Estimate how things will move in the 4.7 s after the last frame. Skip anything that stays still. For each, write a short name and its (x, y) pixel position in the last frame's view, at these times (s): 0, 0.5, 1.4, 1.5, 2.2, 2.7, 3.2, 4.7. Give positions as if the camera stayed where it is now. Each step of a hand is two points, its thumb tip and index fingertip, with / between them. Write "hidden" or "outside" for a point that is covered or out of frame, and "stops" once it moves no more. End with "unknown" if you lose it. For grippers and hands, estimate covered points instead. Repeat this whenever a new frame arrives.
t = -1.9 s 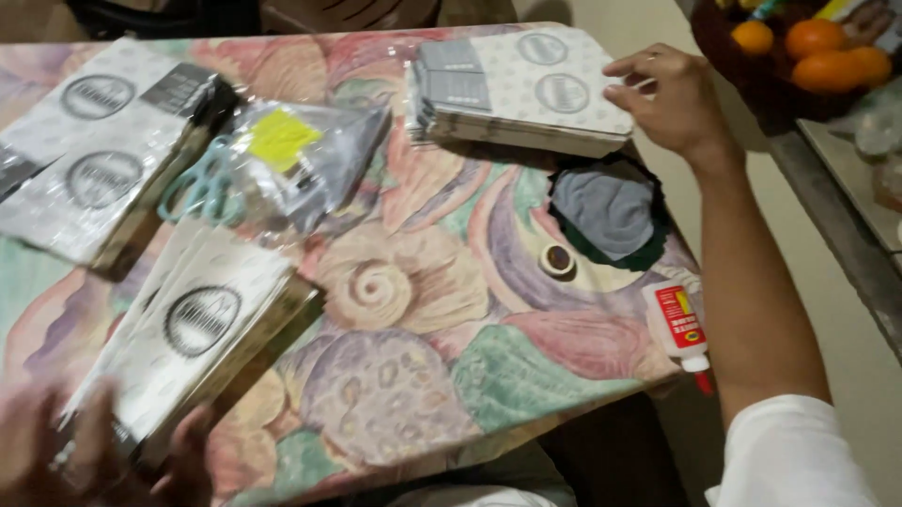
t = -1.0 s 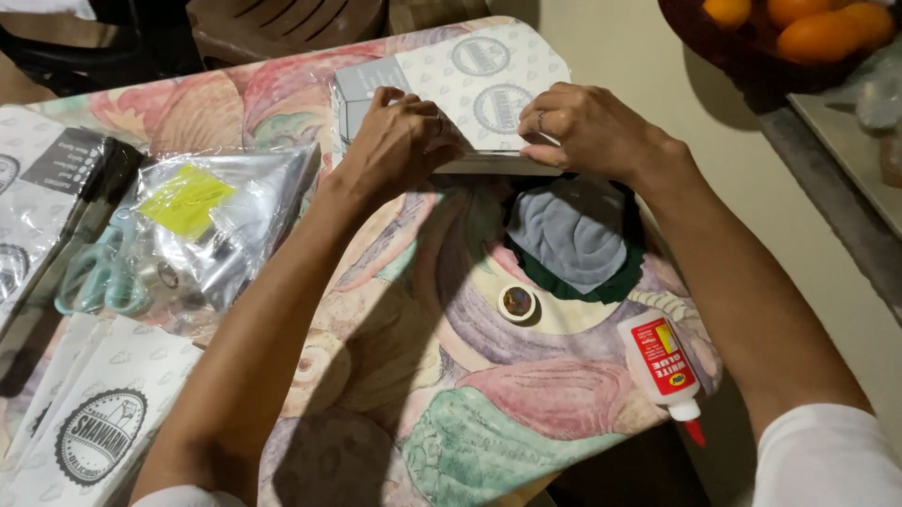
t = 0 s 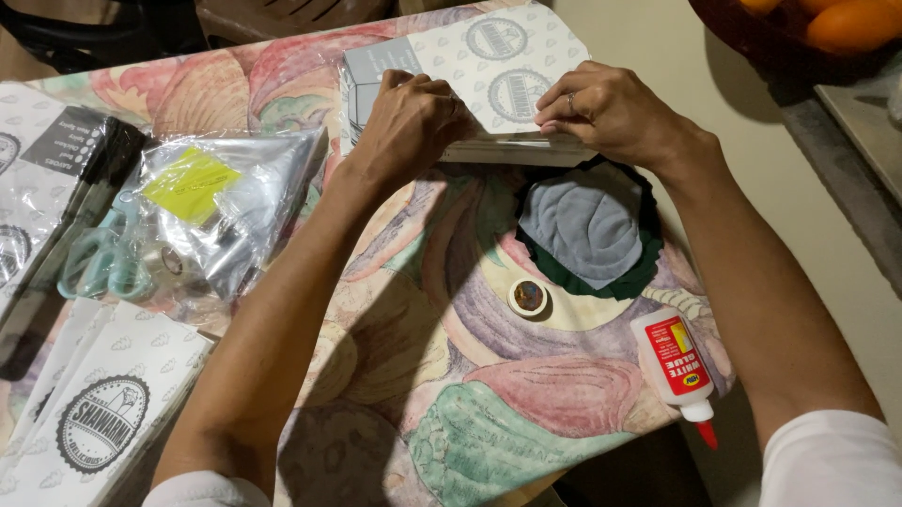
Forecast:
printed shawarma paper wrapper: (472, 70) (474, 70) (473, 68) (471, 69) (492, 54) (365, 351) (387, 427) (401, 427)
left hand: (472, 123)/(454, 128) (474, 123)/(463, 125) (469, 104)/(445, 135) (459, 101)/(445, 131) unknown
right hand: (545, 131)/(540, 122) (545, 136)/(537, 122) (537, 98)/(546, 95) (537, 98)/(543, 92) (572, 16)/(629, 49) (490, 399)/(468, 374) outside outside

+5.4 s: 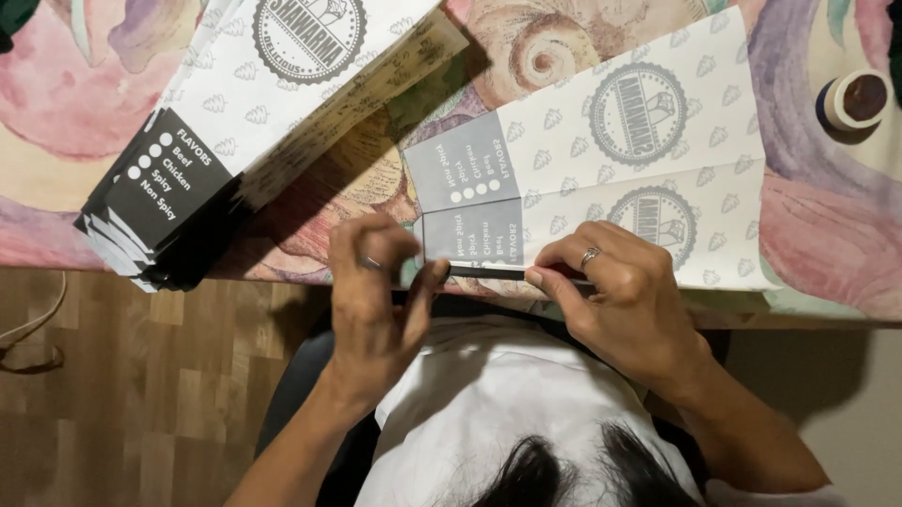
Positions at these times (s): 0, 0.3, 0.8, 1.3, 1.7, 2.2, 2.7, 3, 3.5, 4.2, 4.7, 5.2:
small round jar with cream rim: (855, 100) (855, 100) (855, 100) (855, 100) (855, 100) (855, 100) (855, 100) (855, 100) (855, 100) (789, 304) (706, 298) (653, 299)
left hand: (439, 258)/(420, 253) (482, 297)/(492, 267) (472, 300)/(538, 276) (475, 299)/(583, 278) (475, 286)/(626, 293) (492, 288)/(638, 289) (492, 288)/(638, 290) (486, 287)/(634, 286) (528, 300)/(634, 283) (518, 293)/(636, 280) (521, 298)/(633, 284) (526, 307)/(615, 270)
right hand: (532, 266)/(536, 263) (536, 270)/(562, 274) (584, 277)/(600, 274) (621, 282)/(645, 285) (637, 281)/(656, 281) (679, 287)/(700, 288) (672, 281)/(714, 282) (694, 280)/(723, 283) (802, 143)/(867, 127) (749, 317)/(782, 290) (652, 316)/(673, 290) (616, 307)/(637, 278)

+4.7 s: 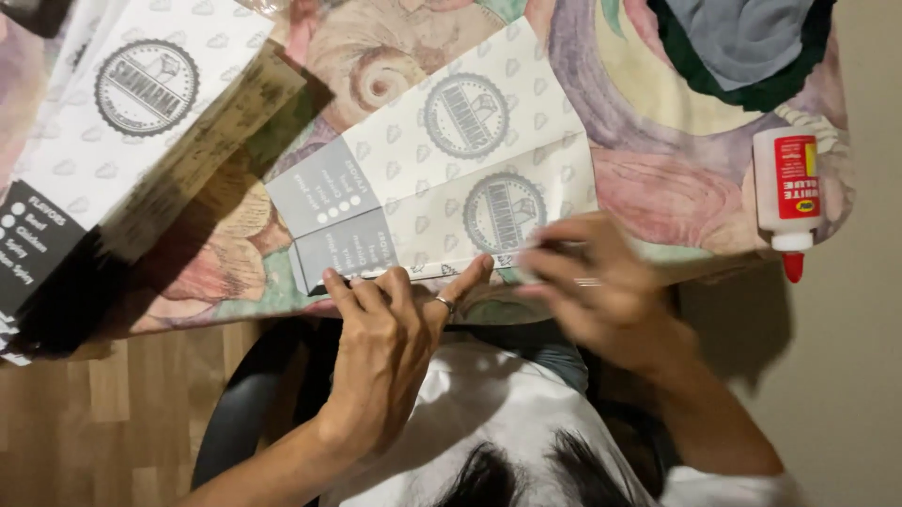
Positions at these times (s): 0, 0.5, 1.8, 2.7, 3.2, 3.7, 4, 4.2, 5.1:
printed shawarma paper wrapper: (454, 180) (449, 182) (442, 183) (436, 183) (443, 187) (443, 184) stops
small round jar with cream rim: (547, 259) (501, 269) (366, 279) hidden hidden hidden hidden hidden hidden
left hand: (401, 297)/(491, 262) (408, 304)/(476, 253) (403, 313)/(382, 288) (312, 309)/(326, 286) (349, 291)/(344, 270) (327, 322)/(319, 297) (398, 316)/(394, 294) (397, 305)/(400, 281) (313, 314)/(308, 283)
right hand: (521, 289)/(526, 259) (488, 287)/(486, 254) (379, 279)/(364, 249) (466, 293)/(457, 268) (469, 295)/(459, 272) (464, 296)/(458, 271) (468, 283)/(459, 270) (474, 282)/(456, 272) (469, 306)/(469, 262)

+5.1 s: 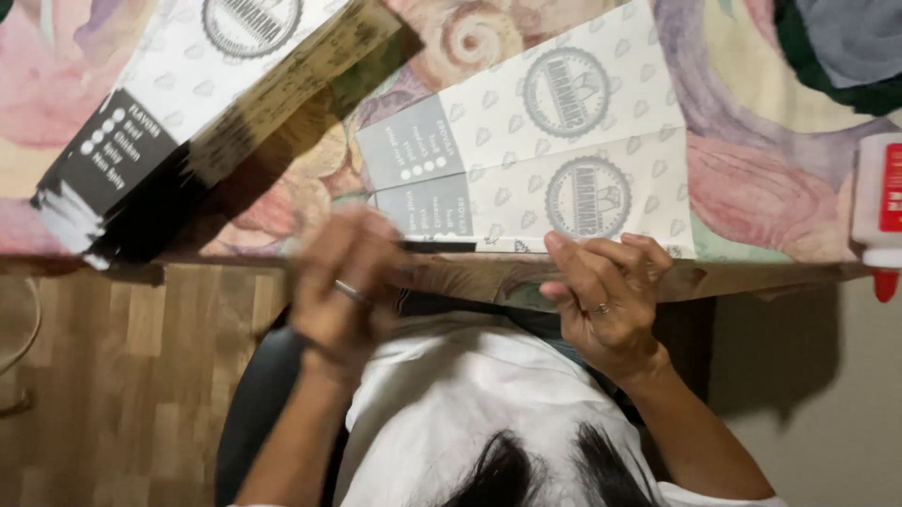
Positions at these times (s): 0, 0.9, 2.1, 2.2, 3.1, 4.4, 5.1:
printed shawarma paper wrapper: (543, 158) (538, 158) (543, 161) (541, 161) (560, 189) (541, 206) (538, 206)
small round jar with cream rim: hidden (692, 249) (756, 213) stops
left hand: (391, 268)/(389, 237) (482, 253)/(477, 239) (509, 163)/(455, 118) (505, 162)/(454, 111) (526, 236)/(526, 220) (433, 251)/(436, 246) (421, 246)/(430, 237)
right hand: (541, 286)/(548, 241) (677, 246)/(703, 241) (559, 265)/(564, 247) (563, 263)/(562, 248) (560, 271)/(567, 258) (583, 250)/(571, 249) (590, 257)/(576, 249)

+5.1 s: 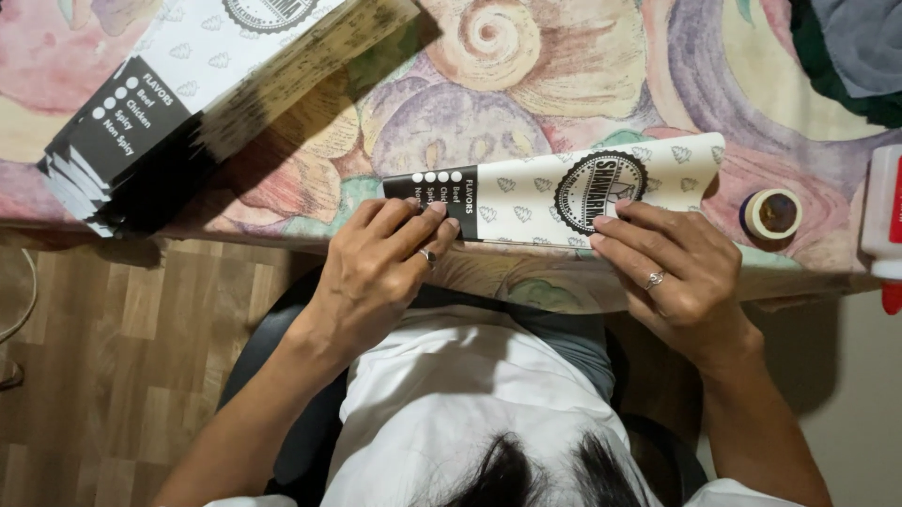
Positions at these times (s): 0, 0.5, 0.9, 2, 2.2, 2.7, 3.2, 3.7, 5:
small round jar with cream rim: (772, 215) (772, 215) (772, 215) (772, 215) (772, 215) (772, 215) (792, 188) (486, 180) hidden
left hand: (439, 233)/(448, 224) (437, 238)/(449, 227) (434, 239)/(457, 228) (482, 276)/(495, 232) (489, 272)/(498, 237) (470, 259)/(558, 234) (470, 257)/(556, 231) (488, 257)/(547, 242) (498, 275)/(560, 247)
right hand: (610, 251)/(596, 242) (634, 254)/(632, 247) (635, 254)/(631, 244) (636, 271)/(602, 248) (616, 269)/(608, 247) (713, 247)/(718, 218) (768, 200)/(795, 165) (489, 205)/(468, 180) (404, 207)/(364, 200)

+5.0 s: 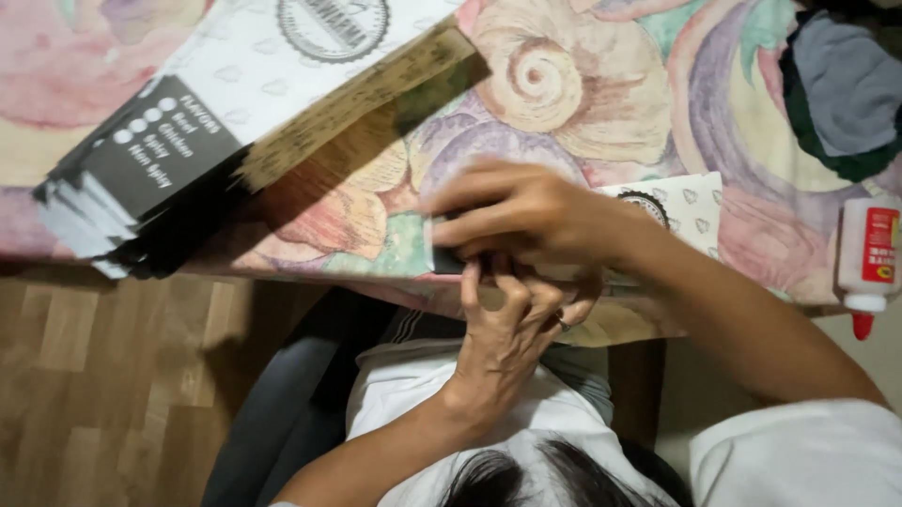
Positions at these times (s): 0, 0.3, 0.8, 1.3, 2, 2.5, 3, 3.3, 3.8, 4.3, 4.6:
printed shawarma paper wrapper: (606, 228) (590, 237) (579, 241) (587, 234) (590, 246) (596, 232) (596, 235) (617, 223) (565, 193) (528, 167) (531, 165)
small round jar with cream rim: hidden (708, 192) (671, 233) (635, 274) (723, 204) (781, 159) (802, 129) (802, 129) hidden hidden hidden
left hand: (532, 305)/(601, 281) (510, 275)/(600, 271) (510, 281)/(599, 270) (522, 287)/(603, 270) (531, 304)/(585, 278) (550, 280)/(609, 233) (548, 288)/(561, 197) (556, 269)/(582, 179) (499, 281)/(510, 150) (463, 275)/(441, 208) (452, 198)/(436, 192)
right hand: (465, 243)/(435, 239) (706, 222)/(693, 195) (570, 225)/(553, 210) (646, 301)/(627, 276) (480, 236)/(471, 241) (755, 178)/(766, 153) (703, 304)/(716, 208) (739, 291)/(768, 152) (673, 130)/(687, 125) (642, 93)/(650, 71) (648, 106)/(654, 91)

